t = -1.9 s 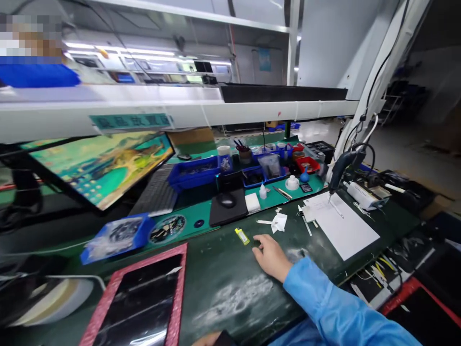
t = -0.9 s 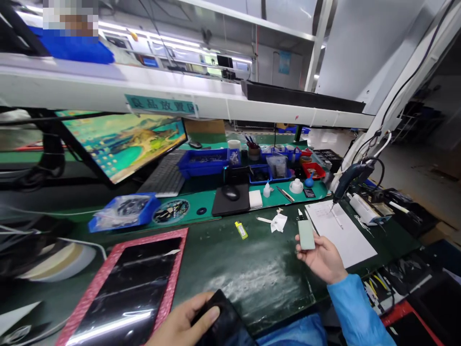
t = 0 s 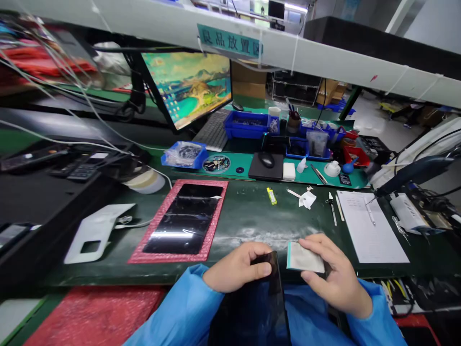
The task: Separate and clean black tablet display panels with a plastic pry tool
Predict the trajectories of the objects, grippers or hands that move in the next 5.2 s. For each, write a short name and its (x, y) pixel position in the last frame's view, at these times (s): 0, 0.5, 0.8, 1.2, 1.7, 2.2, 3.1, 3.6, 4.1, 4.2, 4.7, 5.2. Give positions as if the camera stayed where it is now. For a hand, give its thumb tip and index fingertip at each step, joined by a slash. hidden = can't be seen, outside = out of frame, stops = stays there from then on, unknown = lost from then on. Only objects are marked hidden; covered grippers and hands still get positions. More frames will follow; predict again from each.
black tablet display panel: (251, 308) (253, 313) (253, 316) (252, 316) (251, 320) (250, 319) (246, 310) (211, 296) (215, 293) (224, 289) (245, 288) (243, 293)
flat white plastic pry card with teal edge: (305, 258) (301, 262) (300, 264) (302, 272) (302, 272) (307, 269) (308, 229) hidden hidden hidden (306, 223) (306, 223)
yellow lighter: (272, 196) (272, 196) (272, 196) (272, 196) (272, 196) (272, 196) (272, 196) (269, 192) (277, 215) (285, 226) (305, 257) (298, 262)
left hand: (274, 270)/(272, 275) (275, 272)/(273, 276) (276, 272)/(276, 275) (276, 272)/(276, 277) (276, 274)/(277, 278) (281, 272)/(276, 278) (271, 264)/(271, 270) (224, 232)/(233, 226) (224, 232)/(234, 232) (231, 231)/(240, 233) (254, 232)/(260, 231) (255, 238)/(260, 240)
right hand: (301, 268)/(296, 243) (299, 273)/(289, 244) (301, 271)/(286, 245) (302, 276)/(285, 252) (303, 277)/(285, 252) (309, 277)/(294, 253) (308, 234)/(303, 222) (264, 195)/(269, 189) (273, 215)/(273, 210) (284, 229)/(280, 226) (295, 260)/(293, 250) (292, 265)/(285, 253)

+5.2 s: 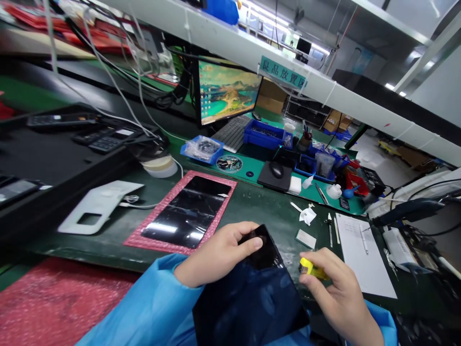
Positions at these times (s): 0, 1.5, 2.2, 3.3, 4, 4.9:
black tablet display panel: (251, 293) (255, 271) (259, 271) (248, 280) (245, 286) (239, 284)
yellow lighter: (313, 269) (333, 270) (334, 255) (294, 316) (294, 318) (295, 306)
left hand: (270, 241)/(268, 245) (260, 237)/(255, 247) (261, 238)/(257, 241) (259, 237)/(258, 236) (268, 241)/(260, 240) (271, 239)/(265, 238)
right hand: (300, 273)/(296, 261) (304, 268)/(302, 254) (295, 259)/(297, 246) (275, 306)/(276, 280) (282, 299)/(281, 284) (286, 294)/(285, 283)

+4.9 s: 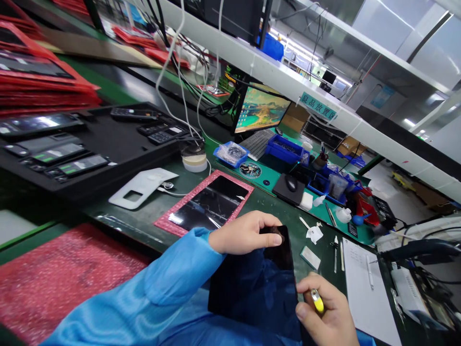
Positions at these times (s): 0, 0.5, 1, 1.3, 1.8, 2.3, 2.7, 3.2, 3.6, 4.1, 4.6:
black tablet display panel: (256, 282) (254, 284) (257, 280) (265, 271) (267, 268) (256, 309) (253, 323) (251, 335) stops
yellow lighter: (318, 302) (320, 301) (322, 299) (323, 298) (324, 297) (314, 313) (312, 329) (311, 320) (311, 313) outside outside
left hand: (290, 245)/(280, 246) (290, 244)/(279, 246) (288, 243)/(278, 246) (287, 242)/(276, 244) (288, 243)/(276, 246) (287, 267)/(276, 273) (289, 286)/(277, 293) (287, 294)/(281, 301) (287, 298)/(281, 305) (287, 293)/(282, 302) (287, 294)/(284, 303)
right hand: (293, 305)/(292, 295) (295, 301)/(294, 294) (297, 296)/(295, 292) (300, 290)/(297, 287) (300, 290)/(296, 288) (290, 304)/(295, 324) (288, 331)/outside (290, 317)/(306, 334) (290, 314)/(305, 327) outside outside

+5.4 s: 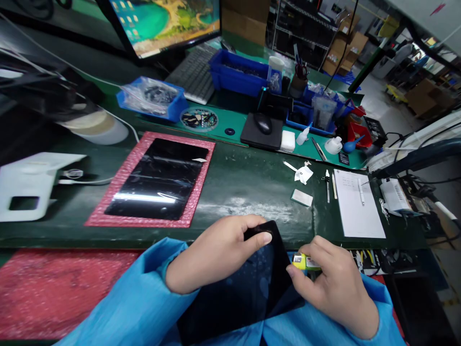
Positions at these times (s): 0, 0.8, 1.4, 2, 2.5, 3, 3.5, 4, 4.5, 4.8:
yellow lighter: (305, 262) (304, 261) (304, 263) (304, 262) (304, 263) (306, 265) (302, 265) (296, 253) (303, 251) (304, 252)
left hand: (271, 234)/(270, 244) (272, 233)/(271, 243) (272, 234)/(269, 244) (272, 234)/(269, 245) (271, 234)/(270, 244) (275, 238)/(271, 245) (279, 238)/(269, 246) (282, 245)/(269, 251) (283, 244)/(266, 252) (274, 234)/(262, 241)
right hand: (293, 258)/(297, 260) (294, 259)/(294, 260) (292, 262)/(293, 265) (291, 261)/(293, 265) (293, 261)/(294, 266) (286, 271)/(288, 270) (278, 282)/(286, 279) (273, 255)/(295, 270) (275, 258)/(291, 271) (292, 254)/(286, 264)

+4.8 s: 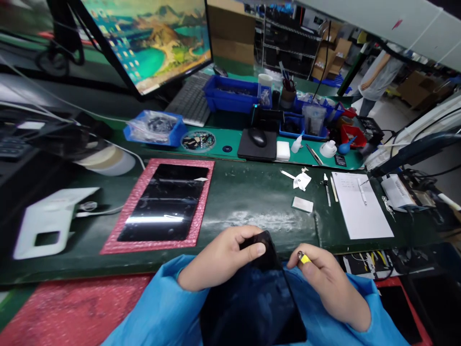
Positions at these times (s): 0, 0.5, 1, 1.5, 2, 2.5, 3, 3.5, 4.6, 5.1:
black tablet display panel: (252, 293) (242, 258) (237, 264) (240, 266) (241, 265) (245, 264) (246, 279) (243, 281) (243, 279) (246, 285)
flat white plastic pry card with teal edge: (303, 205) (303, 205) (303, 205) (303, 205) (303, 205) (303, 205) (303, 205) (303, 205) (303, 204) (297, 230)
yellow lighter: (305, 259) (304, 251) (303, 253) (303, 256) (306, 256) (328, 275) (314, 304) (304, 311) (321, 208) (321, 208)
left hand: (273, 245)/(265, 252) (234, 241)/(240, 234) (227, 250)/(236, 238) (231, 247)/(238, 239) (234, 246)/(235, 239) (250, 220)/(242, 230) (258, 229)/(263, 233) (258, 233)/(265, 236) (257, 234)/(258, 241) (270, 239)/(272, 242)
right hand: (292, 264)/(289, 273) (275, 248)/(281, 242) (271, 249)/(279, 235) (271, 250)/(279, 233) (276, 249)/(281, 234) (300, 260)/(293, 251) (299, 291)/(288, 267) (293, 313)/(276, 256) (301, 209)/(300, 203) (298, 240)/(288, 228)

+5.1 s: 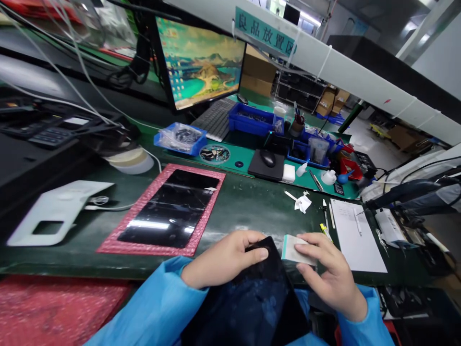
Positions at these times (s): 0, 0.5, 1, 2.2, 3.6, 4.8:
black tablet display panel: (249, 302) (246, 308) (247, 308) (251, 315) (250, 322) (251, 318)
flat white plastic pry card with teal edge: (300, 250) (296, 244) (302, 259) (301, 257) (297, 251) (309, 288)
left hand: (276, 255)/(275, 261) (277, 261)/(272, 265) (274, 259)/(272, 266) (279, 262)/(274, 268) (282, 268)/(276, 273) (276, 259)/(273, 266)
right hand: (299, 260)/(293, 247) (298, 252)/(286, 245) (308, 265)/(293, 260) (306, 264)/(294, 259) (303, 258)/(289, 254) (317, 300)/(301, 292)

